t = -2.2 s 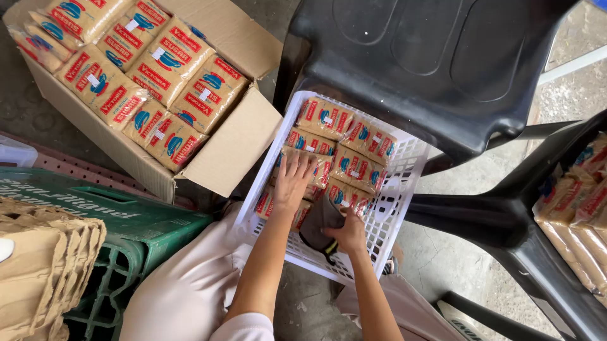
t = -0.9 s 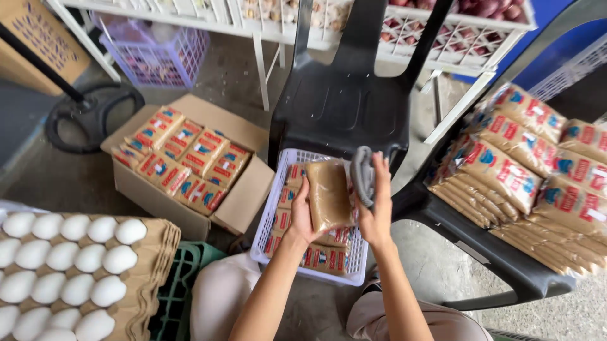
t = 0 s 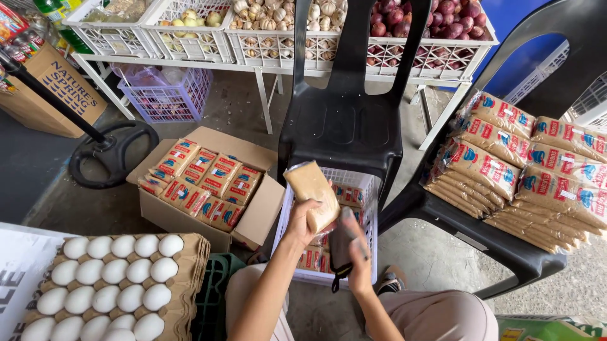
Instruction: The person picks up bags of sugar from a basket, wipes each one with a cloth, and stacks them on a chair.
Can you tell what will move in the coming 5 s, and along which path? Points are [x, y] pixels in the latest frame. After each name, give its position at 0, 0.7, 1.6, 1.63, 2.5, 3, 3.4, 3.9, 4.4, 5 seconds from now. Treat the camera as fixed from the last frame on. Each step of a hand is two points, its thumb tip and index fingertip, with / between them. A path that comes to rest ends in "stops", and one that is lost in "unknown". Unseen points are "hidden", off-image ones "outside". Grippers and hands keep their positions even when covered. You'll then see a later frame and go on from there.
grey cloth: [343, 242] [379, 229] [323, 229] [322, 232] hidden hidden [362, 244] stops
bag of brown sugar: [312, 194] [356, 216] [326, 221] [327, 221] [340, 236] [368, 247] [415, 248] [487, 172] [479, 166] [482, 168]
left hand: [318, 204]/[328, 183] [342, 207]/[323, 193] [306, 223]/[322, 209] [306, 222]/[324, 209] [316, 215]/[343, 215] [336, 212]/[367, 221] [424, 231]/[424, 230] [493, 150]/[496, 149] [487, 142]/[476, 133] [461, 137]/[463, 142]
right hand: [356, 243]/[347, 220] [366, 225]/[382, 211] [308, 257]/[300, 232] [311, 261]/[301, 238] [370, 214]/[363, 206] [406, 235]/[400, 230] [463, 234]/[449, 231] [556, 167]/[541, 170] [528, 164]/[542, 158] [510, 184]/[539, 152]

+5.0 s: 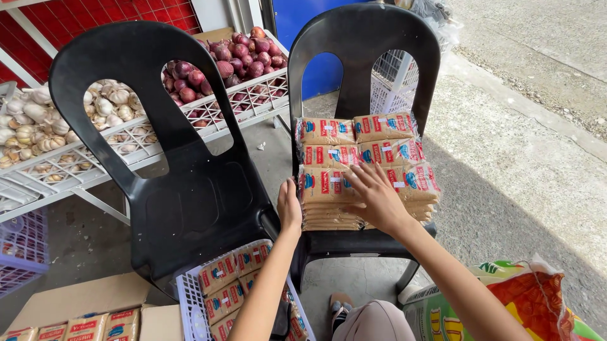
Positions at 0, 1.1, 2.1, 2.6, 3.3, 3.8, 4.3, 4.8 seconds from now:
grey cloth: [282, 317] [282, 317] [269, 323] [264, 318] [236, 327] [264, 321] [261, 310] [262, 313]
bag of brown sugar: [331, 185] [339, 197] stops
bag of brown sugar: [258, 287] [258, 287] [258, 287] [258, 287] [258, 287] [258, 287] [246, 283] [241, 290]
left hand: [288, 180]/[297, 178] [290, 199]/[307, 196] outside [257, 333]/[253, 329] [233, 327]/[228, 331] [223, 321]/[222, 318] [238, 292]/[215, 294] [233, 289]/[219, 295]
right hand: [344, 210]/[347, 171] [330, 221]/[334, 189] outside/[260, 331] outside/[258, 327] [236, 333]/[236, 325] [255, 318]/[261, 311] [254, 304]/[255, 297] [262, 302]/[257, 302]

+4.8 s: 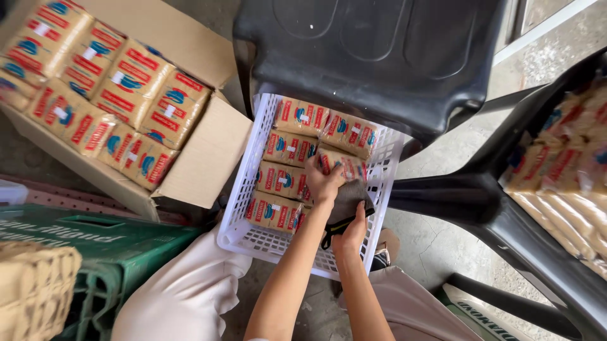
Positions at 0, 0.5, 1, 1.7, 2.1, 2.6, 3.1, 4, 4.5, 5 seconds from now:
grey cloth: [348, 206] [377, 243] outside outside outside outside [462, 335] [341, 297] [333, 329] [357, 312]
bag of brown sugar: [341, 166] [323, 210] [340, 279] [295, 238] [330, 203] [349, 239] [366, 254] [311, 236] [305, 186] [366, 234]
left hand: [341, 163]/[321, 154] [301, 247]/[297, 228] outside/[291, 311] [213, 301]/[330, 246] [243, 270]/[321, 242] outside/[345, 263] outside/[350, 295] [287, 269]/[334, 238] [267, 196]/[326, 176] outside/[406, 231]
right hand: [363, 202]/[355, 194] [373, 217]/[363, 201] [485, 335]/outside outside/[302, 306] outside [409, 314]/[363, 278] [422, 324]/[426, 279] [308, 326]/[308, 279] outside/[323, 337] [482, 242]/[385, 230]

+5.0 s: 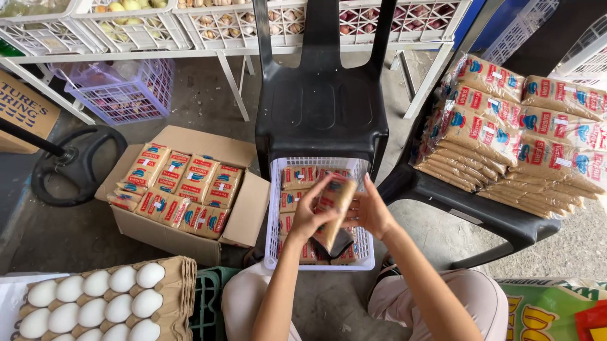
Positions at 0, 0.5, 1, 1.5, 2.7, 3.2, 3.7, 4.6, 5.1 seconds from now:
bag of brown sugar: [334, 208] [356, 207] [401, 202] [549, 151] [559, 113] [573, 115] [568, 115] [578, 121] [578, 121]
left hand: [339, 215]/[331, 175] [346, 206]/[305, 174] [385, 204]/[384, 200] [504, 145]/[507, 138] [509, 105]/[502, 97] [480, 108]/[475, 91] [482, 104]/[477, 88] [320, 212]/[317, 211] [318, 248]/[308, 237]
right hand: [368, 176]/[337, 194] [382, 189]/[370, 191] [433, 196]/[420, 195] [602, 151]/[589, 148] [582, 119]/outside [526, 132]/[530, 107] [524, 126]/[522, 106] [348, 218]/[343, 210] [319, 258]/[322, 250]

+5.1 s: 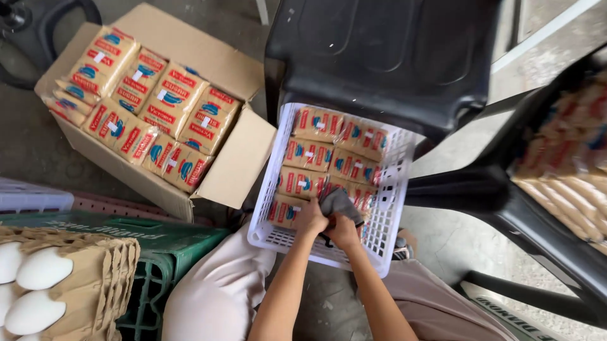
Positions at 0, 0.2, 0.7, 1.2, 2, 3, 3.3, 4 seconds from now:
grey cloth: [340, 206] [348, 198] [355, 185] [352, 191] [357, 199] [530, 222] [387, 215] [323, 301]
bag of brown sugar: [363, 138] [363, 138] [363, 138] [362, 136] [349, 149] [361, 221] [344, 229] [313, 218]
left hand: [324, 218]/[315, 201] [339, 209]/[331, 206] [345, 154]/[343, 128] [353, 142]/[356, 125] [356, 158]/[366, 139] [314, 191]/[371, 179] [320, 193]/[370, 177] [267, 206]/[335, 180]
right hand: [322, 229]/[329, 219] [326, 231]/[347, 204] [351, 196]/[364, 193] [348, 198]/[358, 194] [369, 197]/[364, 191] [498, 228]/[580, 180] [360, 237]/[357, 176] [323, 340]/[293, 293]

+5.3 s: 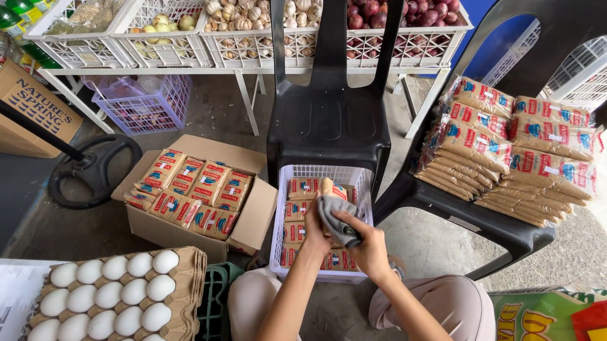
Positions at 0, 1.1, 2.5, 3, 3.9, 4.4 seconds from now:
grey cloth: [338, 220] [323, 245] [336, 250] [336, 250] [336, 250] hidden
bag of brown sugar: [331, 201] [314, 202] [369, 209] [370, 221] [472, 153] [492, 110]
left hand: [317, 193]/[339, 193] [297, 201]/[315, 192] [342, 207]/[348, 204] [347, 206]/[351, 211] [452, 149]/[446, 146] [478, 102]/[468, 104]
right hand: [335, 237]/[343, 211] [333, 265]/[320, 240] [394, 205]/[387, 202] [396, 213]/[388, 212] [514, 156]/[503, 155] [520, 112]/[534, 103]

